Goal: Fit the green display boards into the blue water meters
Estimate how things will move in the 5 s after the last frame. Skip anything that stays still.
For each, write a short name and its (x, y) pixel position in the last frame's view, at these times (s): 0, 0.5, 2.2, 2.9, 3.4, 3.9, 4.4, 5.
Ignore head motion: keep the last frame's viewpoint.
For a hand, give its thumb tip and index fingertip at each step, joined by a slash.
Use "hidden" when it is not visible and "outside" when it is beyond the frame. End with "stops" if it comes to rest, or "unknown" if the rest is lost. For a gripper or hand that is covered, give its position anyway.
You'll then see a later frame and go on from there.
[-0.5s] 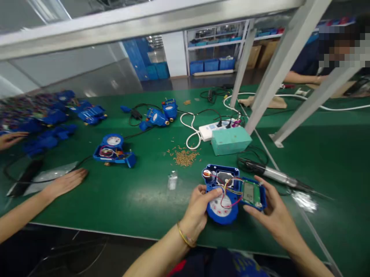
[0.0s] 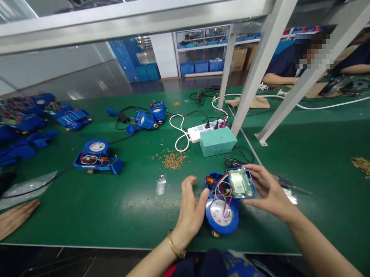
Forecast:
green display board: (240, 183) (236, 179) hidden (217, 168) (217, 171) (220, 171) (220, 171) (221, 174)
left hand: (210, 190)/(201, 182) (239, 187)/(241, 183) (162, 183)/(155, 175) (211, 165)/(206, 168) (212, 172)/(205, 174) (211, 174)/(209, 184) (216, 179)/(211, 184) (214, 179)/(211, 187)
right hand: (243, 200)/(245, 169) (241, 191)/(227, 164) unknown

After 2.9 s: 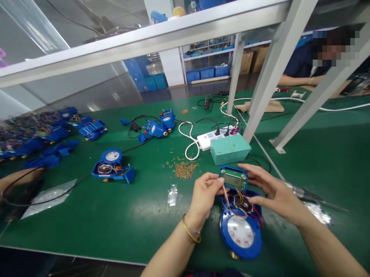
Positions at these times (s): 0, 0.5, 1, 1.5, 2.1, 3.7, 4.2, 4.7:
green display board: (233, 179) (234, 183) (237, 184) (238, 183) (239, 186) hidden (235, 186) (235, 186)
left hand: (228, 177)/(221, 179) (229, 184)/(220, 186) (228, 187)/(225, 196) (234, 193)/(228, 197) (232, 193)/(228, 200) unknown
right hand: (247, 194)/(241, 166) (241, 193)/(237, 172) (249, 192)/(244, 175) stops

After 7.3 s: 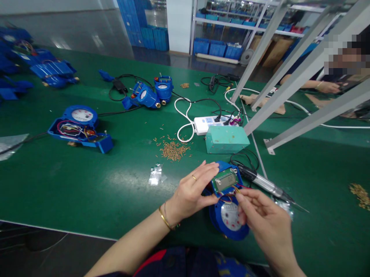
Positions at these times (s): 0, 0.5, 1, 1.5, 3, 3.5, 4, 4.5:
right hand: (237, 197)/(235, 195) (240, 193)/(237, 190) (238, 195)/(234, 194) (234, 194)/(233, 196) (232, 197)/(232, 199) (234, 198)/(232, 198) (230, 204)/(228, 197) (228, 200)/(227, 196)

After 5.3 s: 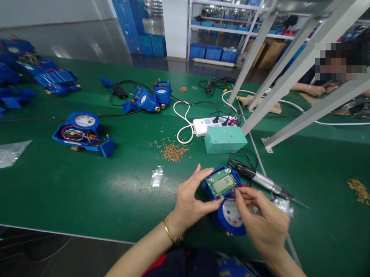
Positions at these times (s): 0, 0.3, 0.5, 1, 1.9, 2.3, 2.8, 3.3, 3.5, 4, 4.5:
right hand: (238, 191)/(238, 191) (237, 190)/(237, 191) (236, 191)/(238, 192) (237, 192)/(237, 193) (236, 194)/(237, 194) (235, 198)/(234, 191) (236, 192)/(234, 192) (233, 191)/(234, 190) stops

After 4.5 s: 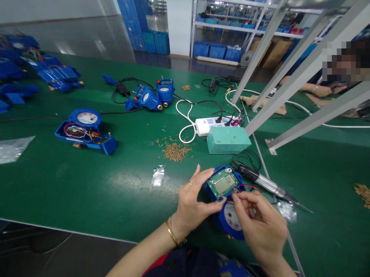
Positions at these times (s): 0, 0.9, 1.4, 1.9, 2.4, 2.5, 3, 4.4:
left hand: (224, 198)/(215, 173) (224, 199)/(214, 174) (228, 200)/(219, 170) (236, 199)/(222, 172) (236, 199)/(220, 172) (235, 198)/(219, 173) (233, 196)/(216, 173) (230, 203)/(221, 173)
right hand: (235, 194)/(236, 197) (232, 196)/(233, 197) (228, 197)/(229, 196) (229, 201)/(230, 199) (236, 197)/(239, 194) (235, 196)/(237, 195) (234, 195)/(231, 197) (231, 196)/(232, 208)

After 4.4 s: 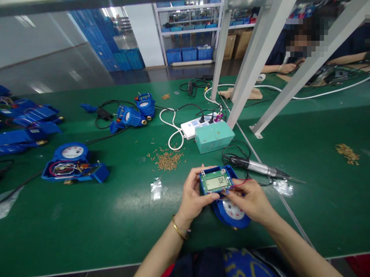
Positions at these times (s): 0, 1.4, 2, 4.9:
green display board: (216, 182) (215, 188) (215, 180) (226, 182)
left hand: (221, 199)/(209, 172) (229, 201)/(216, 174) (228, 190)/(215, 170) (231, 192)/(227, 172)
right hand: (223, 191)/(228, 202) (246, 203)/(242, 201) (231, 202)/(223, 199) (220, 164)/(225, 173)

